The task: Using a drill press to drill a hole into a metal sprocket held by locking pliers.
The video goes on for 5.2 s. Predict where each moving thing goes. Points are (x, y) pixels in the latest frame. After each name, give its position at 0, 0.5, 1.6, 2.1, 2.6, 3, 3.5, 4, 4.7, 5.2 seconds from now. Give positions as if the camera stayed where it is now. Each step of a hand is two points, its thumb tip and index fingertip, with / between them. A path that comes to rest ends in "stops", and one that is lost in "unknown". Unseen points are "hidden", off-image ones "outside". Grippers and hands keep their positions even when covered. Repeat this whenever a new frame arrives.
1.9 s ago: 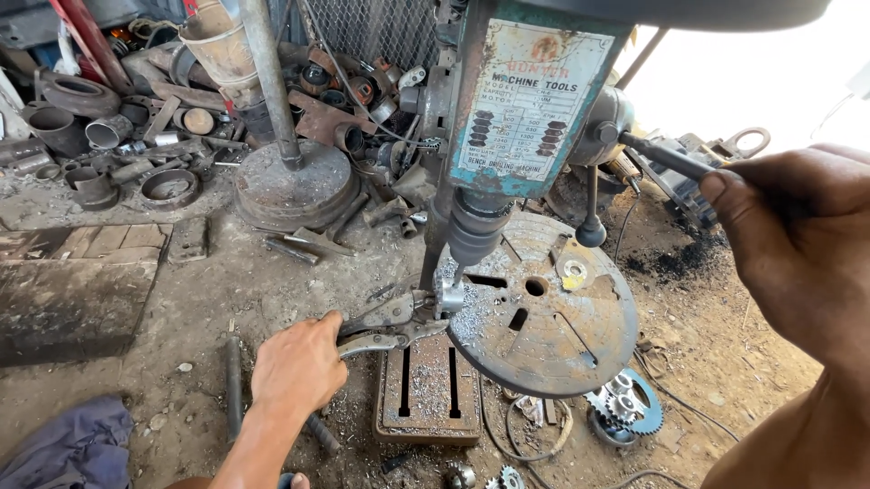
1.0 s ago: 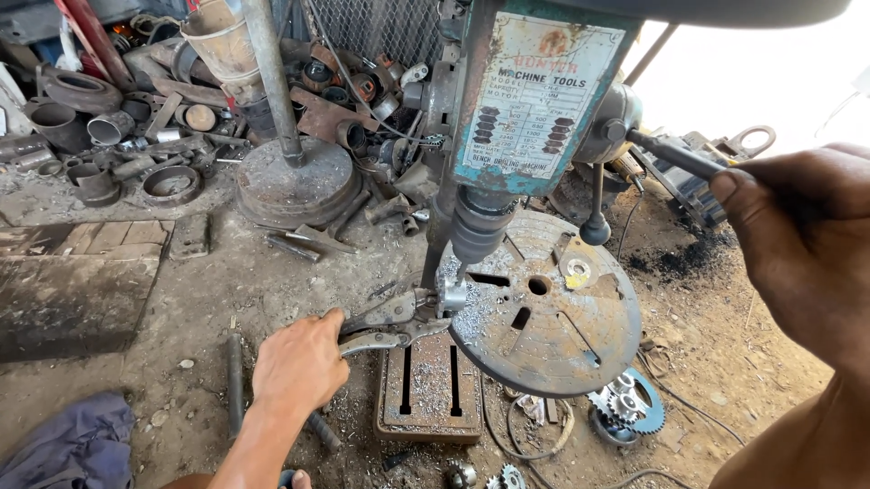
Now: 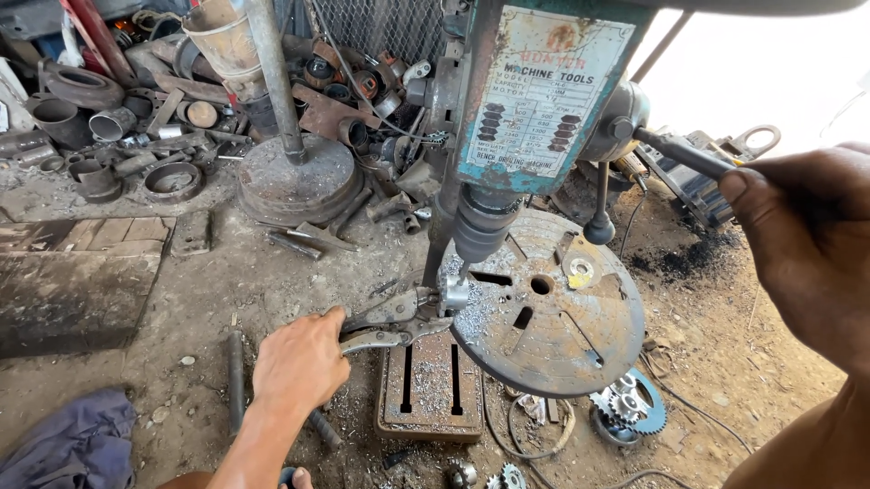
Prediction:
three-spoke drill press feed handle: (672, 149) (672, 149) (672, 151) (673, 151) (672, 152) (673, 151) (671, 151) (672, 153) (668, 159) (648, 174)
left hand: (322, 357)/(333, 331) (327, 355)/(335, 328) (331, 355)/(341, 312) (328, 352)/(341, 314) (328, 354)/(339, 317) (325, 353)/(337, 325) (329, 351)/(338, 317) (320, 348)/(339, 311) (321, 343)/(339, 306) (330, 348)/(335, 332)
right hand: (732, 174)/(748, 174) (734, 174)/(750, 175) (734, 176)/(746, 177) (736, 175)/(747, 177) (732, 177)/(744, 180) (736, 177)/(745, 183) (734, 179)/(745, 183) (731, 185)/(750, 183) (713, 195)/(714, 186) (682, 228)/(687, 213)

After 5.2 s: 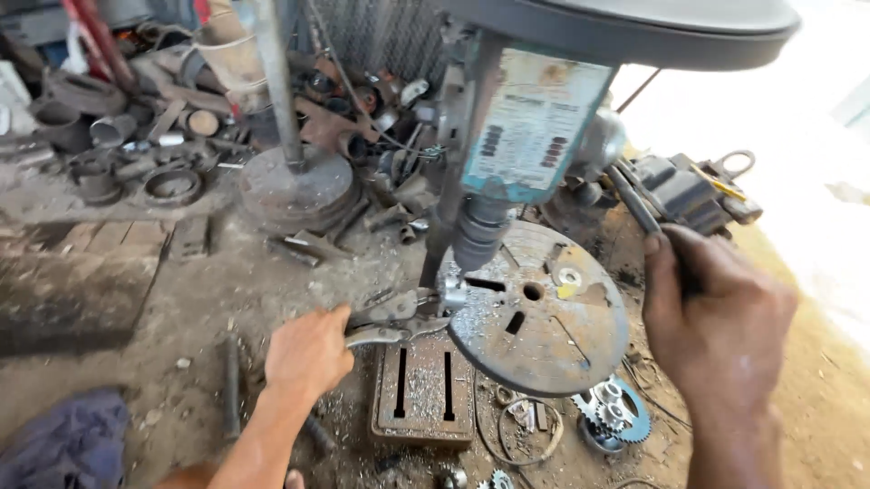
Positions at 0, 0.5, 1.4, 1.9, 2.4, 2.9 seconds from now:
locking pliers: (389, 319) (390, 321) (506, 356) (521, 354) stops
small metal sprocket with hub: (453, 295) (454, 295) (546, 301) (555, 291) stops
three-spoke drill press feed handle: (625, 187) (626, 170) (627, 137) (622, 129) (642, 141) (639, 144)
left hand: (334, 344)/(338, 330) (331, 354)/(339, 334) (493, 413)/(468, 366) (521, 398)/(484, 332) (382, 91)/(371, 117) (470, 5)/(443, 1)

